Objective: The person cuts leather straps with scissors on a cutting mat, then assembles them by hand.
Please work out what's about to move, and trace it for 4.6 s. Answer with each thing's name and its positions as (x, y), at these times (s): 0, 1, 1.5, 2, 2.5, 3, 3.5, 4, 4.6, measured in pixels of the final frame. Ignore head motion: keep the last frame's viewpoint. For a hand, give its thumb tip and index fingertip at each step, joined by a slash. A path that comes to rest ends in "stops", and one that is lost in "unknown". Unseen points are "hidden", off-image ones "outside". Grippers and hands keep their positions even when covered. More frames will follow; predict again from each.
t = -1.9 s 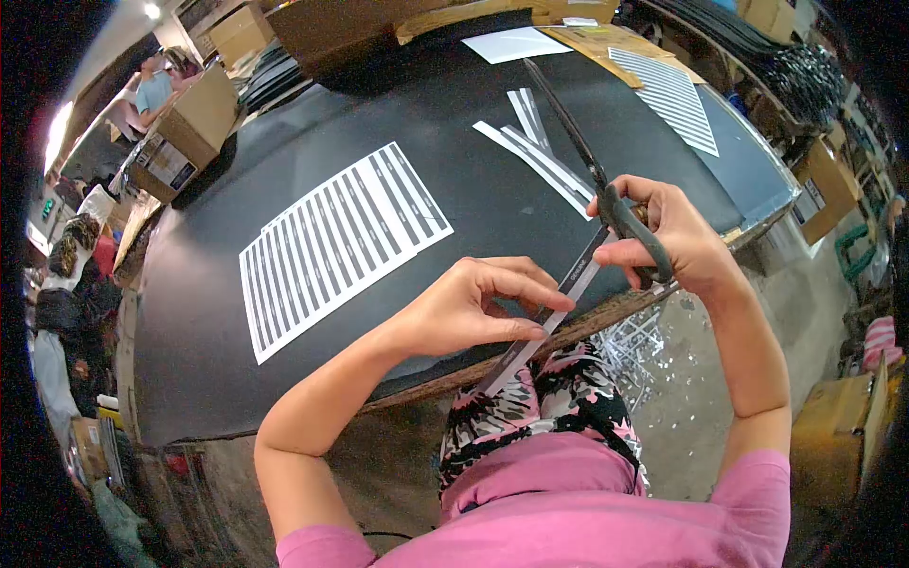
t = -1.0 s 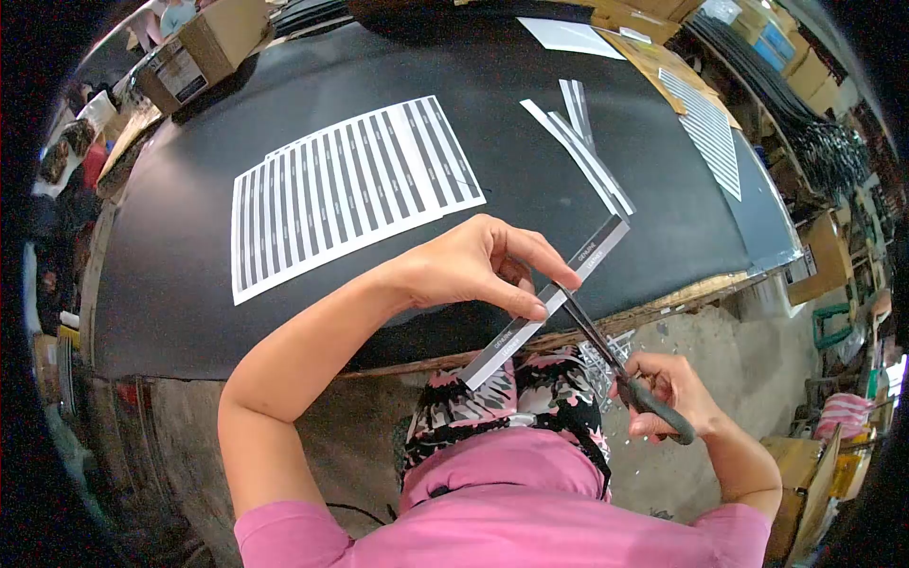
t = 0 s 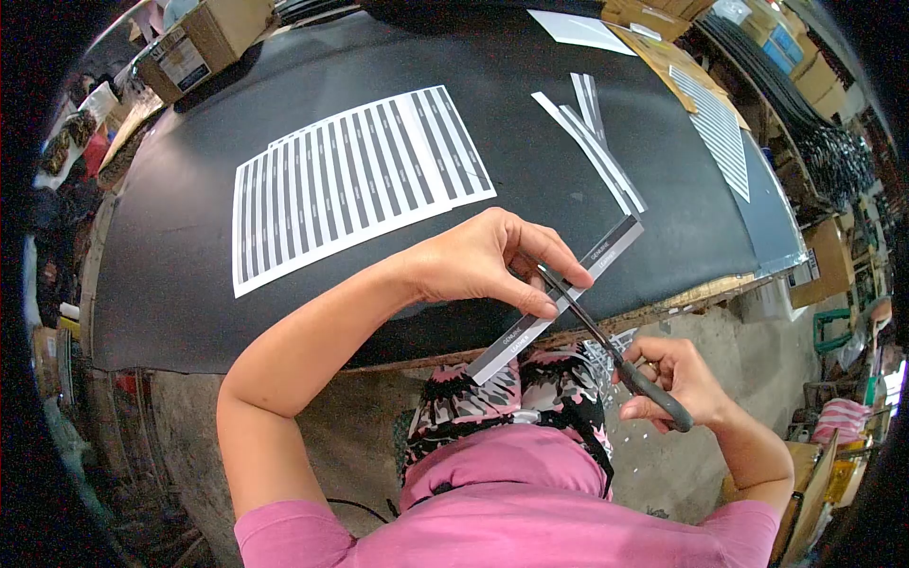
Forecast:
black-handled scissors: (611, 348) (599, 341) (621, 258) (578, 235) stops
bundle of black-and-white label strips: (543, 312) (532, 309) (444, 239) (445, 273) (445, 276) (443, 282) (457, 283) (461, 269) (470, 277)
short black-and-white label strip: hidden hidden hidden (545, 200) (538, 213) (546, 224) (599, 209) (695, 176) (713, 196)
left hand: (553, 321)/(585, 285) (546, 317)/(578, 282) (465, 223)/(496, 182) (475, 264)/(510, 231) (476, 267)/(508, 239) (475, 280)/(507, 256) (491, 270)/(518, 248) (489, 252)/(502, 229) (493, 248)/(514, 146)
right hand: (614, 416)/(624, 382) (601, 405)/(619, 382) (630, 312)/(669, 266) (616, 194)/(613, 181) (571, 199)/(573, 179) (597, 231)/(601, 226) (643, 197)/(643, 192) (716, 185)/(718, 187) (546, 216)/(545, 193)

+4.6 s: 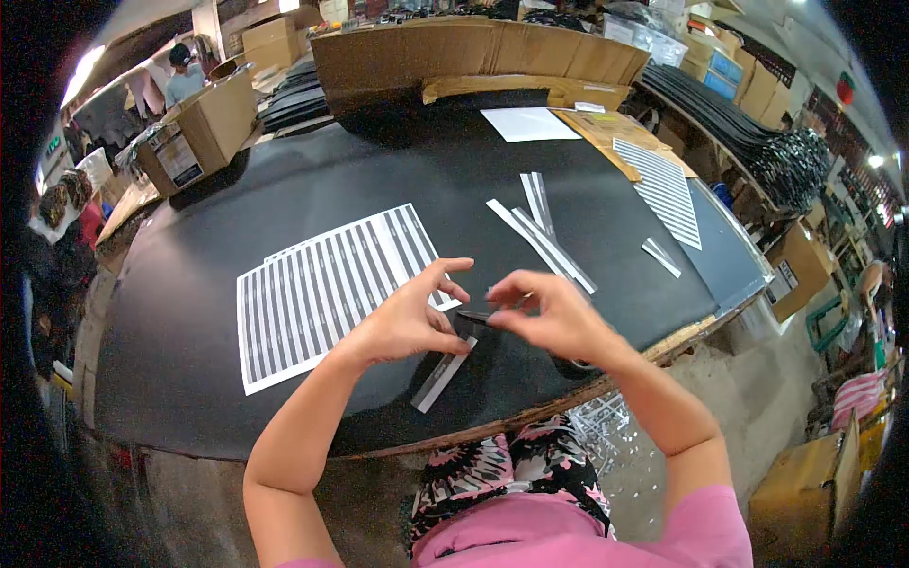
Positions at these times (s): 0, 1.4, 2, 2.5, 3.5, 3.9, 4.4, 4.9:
bundle of black-and-white label strips: (445, 373) (461, 361) stops
left hand: (460, 348)/(469, 261) (426, 373)/(433, 357) (435, 374)/(443, 360) (434, 372)/(440, 359) (429, 377)/(441, 359) (424, 380)/(443, 359) (436, 376)/(444, 360) (437, 375)/(443, 358)
right hand: (499, 318)/(496, 299) (505, 349)/(492, 340) (537, 298)/(533, 278) (535, 295)/(530, 286) (484, 365)/(486, 358) (483, 364)/(487, 360) (484, 365)/(488, 358) (485, 362)/(472, 322)

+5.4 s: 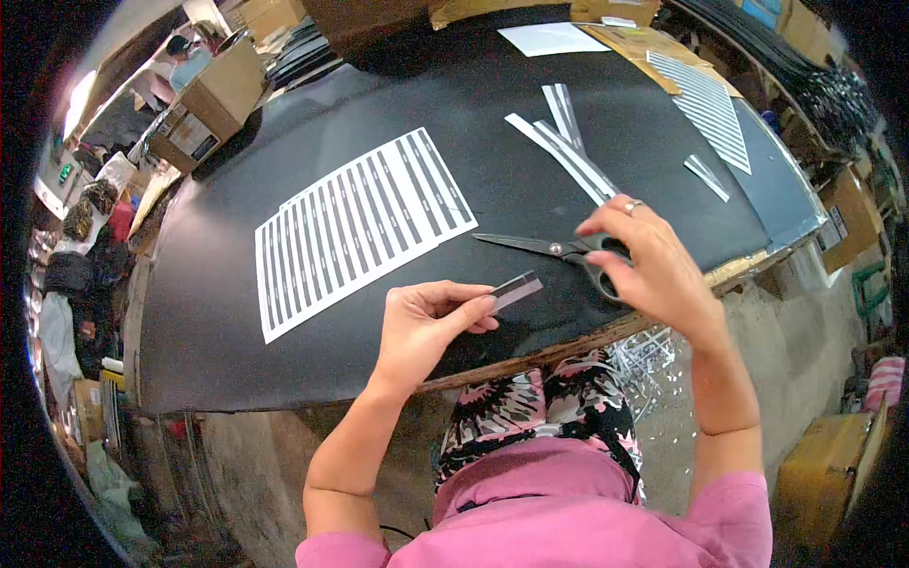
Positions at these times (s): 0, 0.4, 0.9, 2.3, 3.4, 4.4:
black-handled scissors: (561, 250) (592, 287) (661, 365) (627, 356) (670, 418) (697, 333)
bundle of black-and-white label strips: (504, 295) (512, 299) (569, 311) (593, 329) (615, 425) (617, 337)
left hand: (489, 302)/(492, 295) (498, 299)/(501, 293) (554, 315)/(553, 303) (582, 329)/(581, 323) (611, 427)/(610, 420) (609, 332)/(620, 326)
right hand: (597, 261)/(592, 232) (645, 321)/(638, 269) (633, 434)/(655, 373) (606, 428)/(622, 369) (626, 458)/(647, 426) (637, 369)/(664, 339)

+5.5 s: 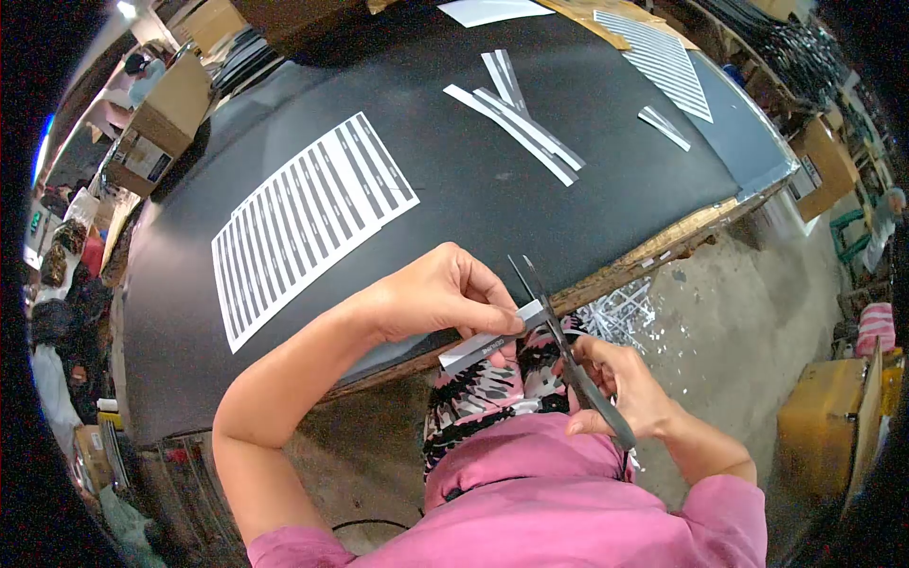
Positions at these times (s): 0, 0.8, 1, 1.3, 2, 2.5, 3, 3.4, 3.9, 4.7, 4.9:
black-handled scissors: (564, 352) (559, 340) (558, 341) (559, 341) (562, 345) (564, 354) (534, 269) (462, 240) (459, 265) stops
bundle of black-and-white label strips: (491, 338) (485, 331) (484, 332) (484, 333) (482, 335) (485, 345) (407, 232) (417, 221) (420, 212) (553, 164) (587, 123)
short black-and-white label strip: hidden hidden hidden hidden hidden hidden hidden hidden hidden (561, 162) (636, 175)
left hand: (514, 329)/(513, 335) (513, 317)/(511, 327) (512, 320)/(512, 328) (513, 319)/(513, 327) (510, 327)/(514, 331) (513, 332)/(514, 336) (414, 199)/(428, 209) (418, 189)/(428, 197) (418, 180)/(430, 189) (562, 153)/(555, 156) (599, 108)/(585, 115)
right hand: (555, 436)/(565, 368) (539, 425)/(554, 356) (537, 427)/(554, 357) (536, 426)/(551, 354) (535, 424)/(555, 369) (537, 421)/(557, 385) (545, 331)/(589, 276) (490, 286)/(504, 240) (548, 273)/(528, 209) (559, 189)/(560, 185) (652, 181)/(649, 171)

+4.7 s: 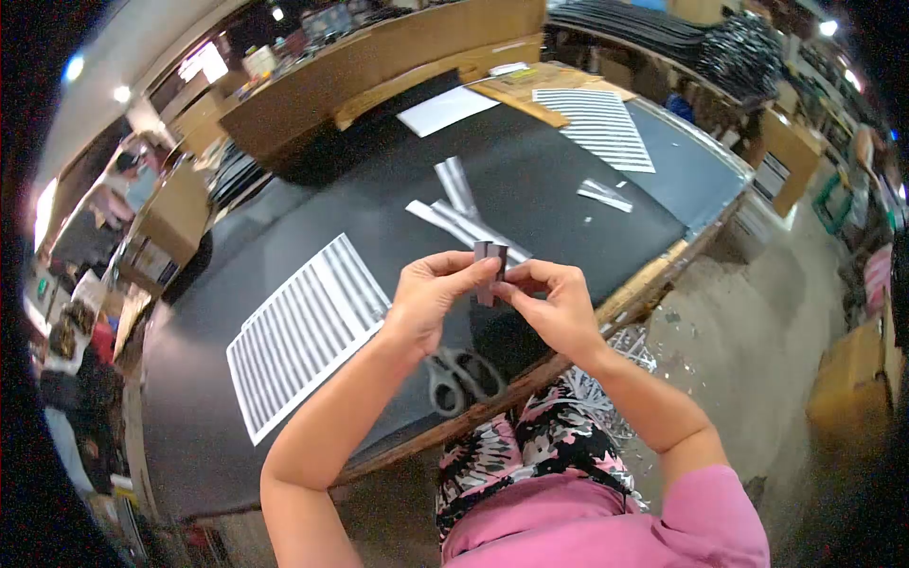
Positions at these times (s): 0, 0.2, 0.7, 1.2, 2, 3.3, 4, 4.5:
bundle of black-and-white label strips: (486, 273) (514, 226) (600, 183) (625, 206) (604, 194) stops
short black-and-white label strip: (500, 264) (573, 255) (592, 266) (673, 325) (630, 256) (510, 329) stops
long black-and-white label strip: (466, 234) (466, 234) (466, 234) (466, 234) (466, 234) (475, 251) (456, 263) (454, 258)
long black-and-white label strip: (480, 230) (480, 230) (480, 230) (480, 230) (480, 230) (490, 240) (476, 194) (475, 252)
left hand: (492, 262)/(489, 264) (524, 209)/(516, 216) (600, 172)/(588, 174) (632, 195)/(615, 184) (583, 337)/(596, 324) (464, 253)/(461, 240) (447, 268)/(449, 253) (442, 259)/(443, 253)
right hand: (498, 290)/(500, 285) (582, 260)/(580, 250) (606, 251)/(606, 249) (690, 308)/(682, 295) (647, 246)/(644, 241) (502, 256)/(520, 246) (506, 213)/(507, 203) (489, 258)/(492, 251)

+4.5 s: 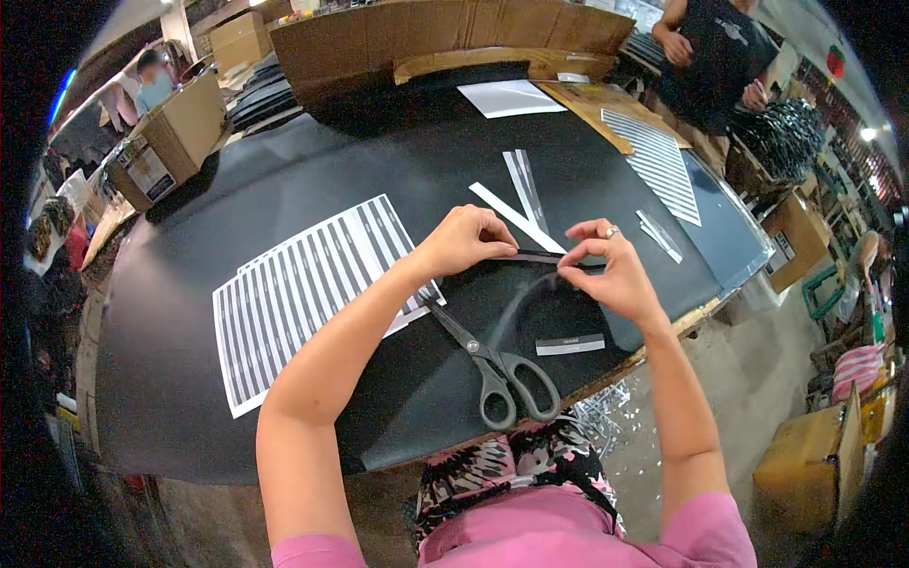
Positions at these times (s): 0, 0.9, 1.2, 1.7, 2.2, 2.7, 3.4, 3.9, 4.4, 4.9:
long black-and-white label strip: (523, 257) (529, 260) (542, 257) (543, 262) (532, 260) (528, 253) (534, 251) (527, 252) (525, 259) (521, 258)
long black-and-white label strip: (545, 257) (537, 262) (538, 263) (536, 270) (541, 259) (539, 251) (541, 250) (535, 251) (530, 258) (524, 257)
long black-and-white label strip: (521, 223) (521, 223) (517, 219) (543, 232) (534, 219) (533, 208) (537, 248) (532, 250) (530, 256) (524, 255)
left hand: (510, 255)/(509, 248) (509, 262)/(519, 250) (517, 258)/(525, 247) (521, 267)/(526, 256) (515, 264)/(521, 253) (513, 255)/(518, 242) stops
right hand: (566, 269)/(571, 262) (548, 247)/(564, 238) (564, 249)/(570, 243) (584, 246)/(591, 239) (586, 230)/(575, 216) (605, 236)/(599, 221) (555, 254)/(559, 248) (515, 197)/(542, 190) (512, 191)/(524, 175) (506, 180)/(525, 169)

